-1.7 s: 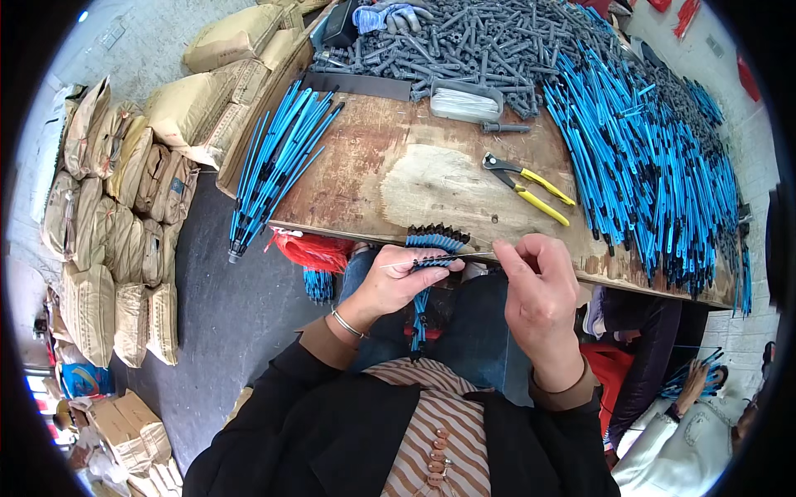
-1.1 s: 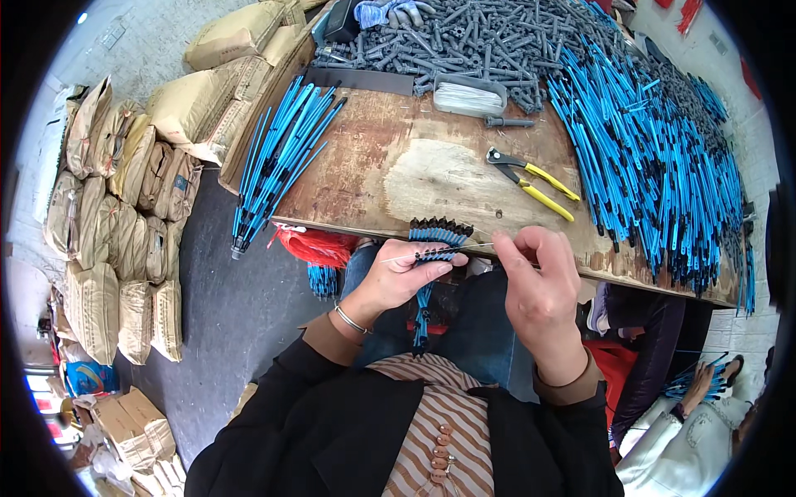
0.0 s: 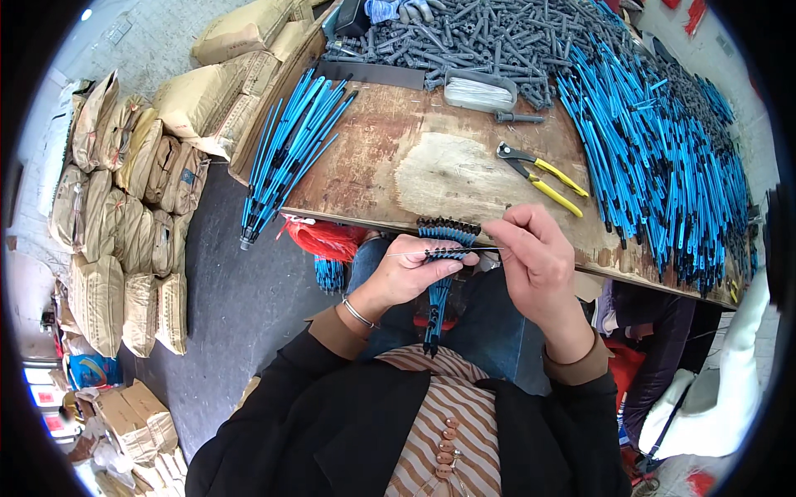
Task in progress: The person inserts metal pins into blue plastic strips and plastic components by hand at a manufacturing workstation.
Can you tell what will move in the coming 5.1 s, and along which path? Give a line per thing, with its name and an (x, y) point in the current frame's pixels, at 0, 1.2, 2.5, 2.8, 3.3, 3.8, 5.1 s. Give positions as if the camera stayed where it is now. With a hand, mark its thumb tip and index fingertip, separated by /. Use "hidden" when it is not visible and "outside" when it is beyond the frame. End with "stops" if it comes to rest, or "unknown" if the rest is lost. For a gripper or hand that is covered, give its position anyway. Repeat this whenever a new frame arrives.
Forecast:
bundle of blue plastic strips with black joints: (444, 255) (437, 257) (442, 255) (445, 251) (447, 244) (445, 218) (383, 156)
thin metal pin: (458, 250) (436, 250) (430, 241) (458, 239) (445, 230) (448, 177) (318, 103)
left hand: (457, 265)/(469, 253) (451, 268)/(462, 256) (457, 264)/(465, 251) (457, 261)/(466, 253) (461, 259)/(470, 247) (455, 221)/(464, 206) (397, 169)/(401, 146)
right hand: (500, 237)/(489, 222) (481, 238)/(464, 215) (471, 232)/(457, 208) (507, 226)/(504, 217) (507, 236)/(507, 221) (554, 205)/(543, 183) (488, 89)/(488, 84)

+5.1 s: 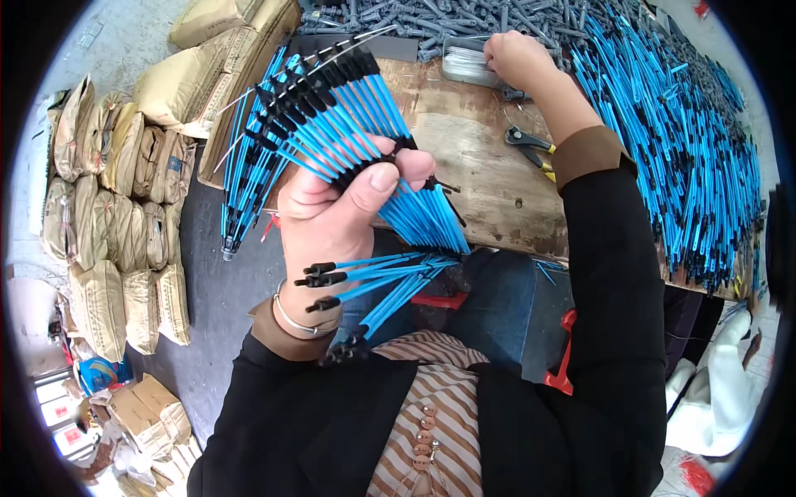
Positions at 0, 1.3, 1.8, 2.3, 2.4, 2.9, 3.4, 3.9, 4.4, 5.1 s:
bundle of blue plastic strips with black joints: (367, 168) (450, 301) (449, 296) (443, 289) (443, 289) (443, 284) stops
thin metal pin: (274, 106) (453, 355) (451, 346) (446, 335) (446, 334) (447, 330) (449, 326) stops
thin metal pin: hidden (523, 222) (519, 218) (503, 200) (501, 199) (491, 191) (490, 205) hidden hidden hidden
left hand: (386, 184)/(390, 152) (447, 341)/(470, 324) (445, 338)/(468, 322) (430, 336)/(455, 321) (431, 334)/(456, 320) (435, 329)/(459, 318) (440, 328)/(458, 316) (445, 330)/(460, 319) (441, 327)/(454, 318) (437, 322)/(451, 318)
right hand: (493, 59)/(492, 54) (543, 241)/(536, 227) (538, 236)/(529, 221) (525, 215)/(514, 203) (522, 213)/(511, 200) (514, 204)/(500, 190) (521, 210)/(492, 200) (528, 212)/(509, 206) (516, 205)/(494, 198) (512, 197)/(493, 189)

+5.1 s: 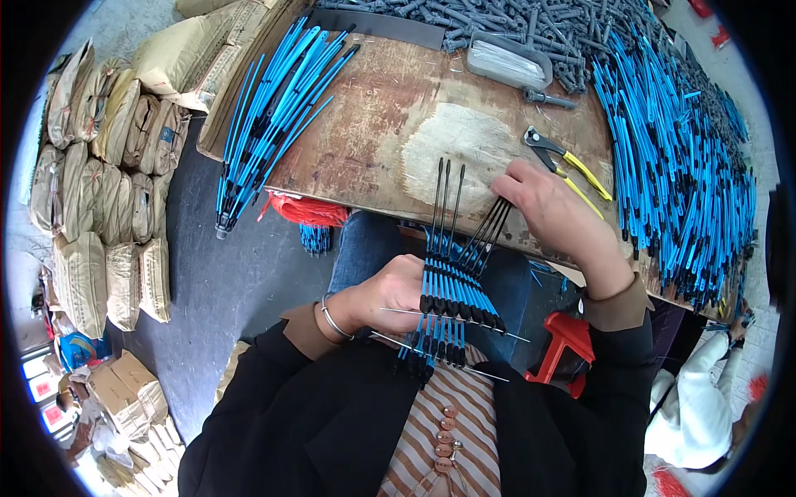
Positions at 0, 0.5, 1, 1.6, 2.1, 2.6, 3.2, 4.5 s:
bundle of blue plastic strips with black joints: (453, 276) (451, 274) (452, 268) (453, 266) (450, 265) (438, 368) (438, 312) (440, 303)
thin metal pin: (455, 318) (451, 316) (453, 309) (453, 307) (450, 301) (425, 444) (444, 308) (456, 270)
left hand: (443, 319)/(457, 315) (445, 319)/(460, 310) (448, 317)/(468, 303) (451, 316)/(462, 307) (447, 307)/(459, 303) (424, 395)/(441, 401) (447, 335)/(459, 327) (436, 289)/(436, 265)
right hand: (525, 198)/(507, 189) (515, 195)/(496, 186) (510, 191)/(497, 183) (506, 189)/(496, 184) (492, 182)/(474, 174) (482, 267)/(455, 263) (444, 320)/(427, 301) (426, 293)/(463, 264)

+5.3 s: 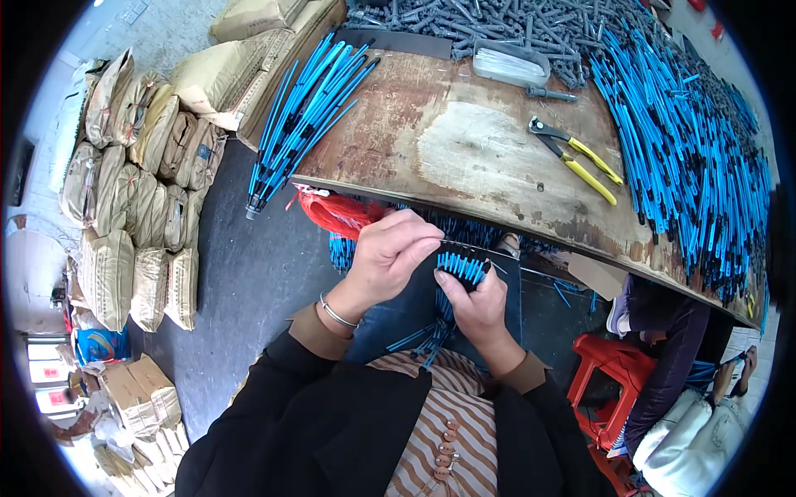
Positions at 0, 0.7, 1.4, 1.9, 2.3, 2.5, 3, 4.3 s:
bundle of blue plastic strips with black joints: (458, 280) (469, 271) (478, 265) (479, 265) (464, 272) (460, 269) (459, 273) (461, 264)
gray plastic tubular component: hidden hidden hidden hidden (472, 102) (435, 200) (429, 215) (439, 213)
left hand: (433, 251)/(436, 225) (419, 25)/(404, 12) (534, 25)/(530, 24) (531, 16)/(529, 3) (463, 78)/(463, 68) (428, 184)/(441, 167) (418, 213)/(434, 179) (444, 251)/(443, 190)
right hand: (443, 274)/(453, 260) (456, 263)/(463, 257) (464, 255)/(473, 250) (464, 256)/(474, 249) (450, 261)/(464, 253) (446, 266)/(463, 250) (446, 269)/(467, 248) (440, 262)/(469, 239)

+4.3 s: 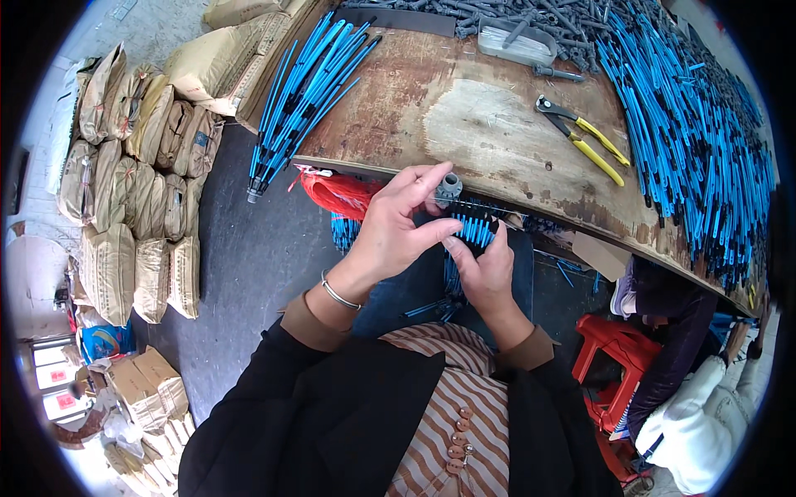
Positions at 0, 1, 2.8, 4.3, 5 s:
bundle of blue plastic strips with black joints: (469, 241) (456, 243) (439, 247) (426, 244) (414, 262)
gray plastic tubular component: (448, 189) (440, 204) (423, 190) (408, 195) (386, 217)
left hand: (453, 228)/(452, 165) (437, 232)/(439, 188) (423, 205)/(412, 182) (415, 208)/(413, 187) (408, 230)/(406, 206)
right hand: (448, 239)/(477, 216) (447, 239)/(466, 224) (432, 226)/(447, 217) (420, 236)/(438, 207) (413, 242)/(421, 239)

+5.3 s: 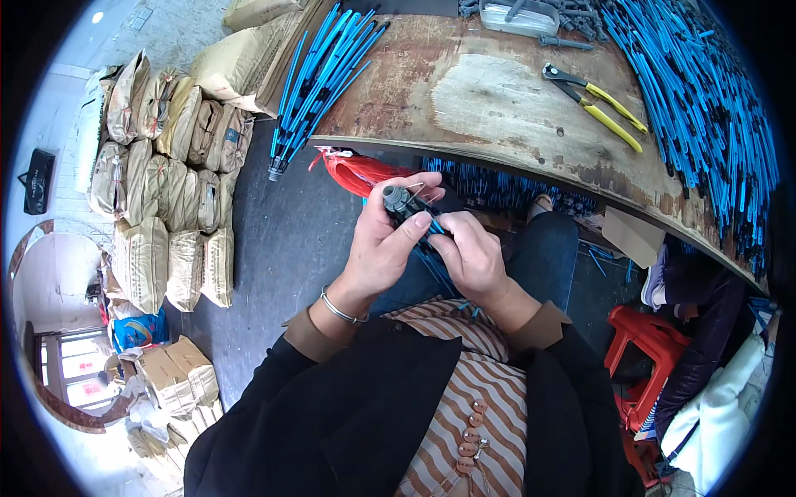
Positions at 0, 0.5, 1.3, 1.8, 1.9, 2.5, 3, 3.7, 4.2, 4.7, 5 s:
bundle of blue plastic strips with black joints: (429, 236) (425, 253) (459, 251) (462, 268) (461, 270) (435, 272) (444, 266) (448, 287) (443, 278) stops
gray plastic tubular component: (397, 200) (391, 212) (416, 197) (412, 206) (412, 208) (435, 218) (452, 207) (439, 240) (422, 239) (418, 239) (416, 231)
yellow-handled cutting pliers: (593, 102) (593, 102) (605, 95) (636, 140) (577, 195) (537, 212) (541, 205) (517, 303) (508, 299) (507, 285) (499, 264)
left hand: (424, 210)/(417, 180) (420, 231)/(418, 197) (444, 205)/(436, 203) (439, 213)/(442, 194) (442, 216)/(451, 189) (477, 268)/(466, 215) (492, 248)/(474, 211) (468, 286)/(473, 253) (449, 268)/(455, 237) (447, 274)/(452, 241) (457, 271)/(452, 230)
right hand: (431, 233)/(436, 218) (430, 233)/(427, 224) (612, 121)/(621, 101) (605, 144)/(614, 108) (548, 205)/(557, 158) (556, 215)/(514, 207) (556, 217)/(526, 200) (528, 333)/(494, 293) (515, 339)/(498, 304) (521, 327)/(504, 289) (522, 330)/(504, 286)

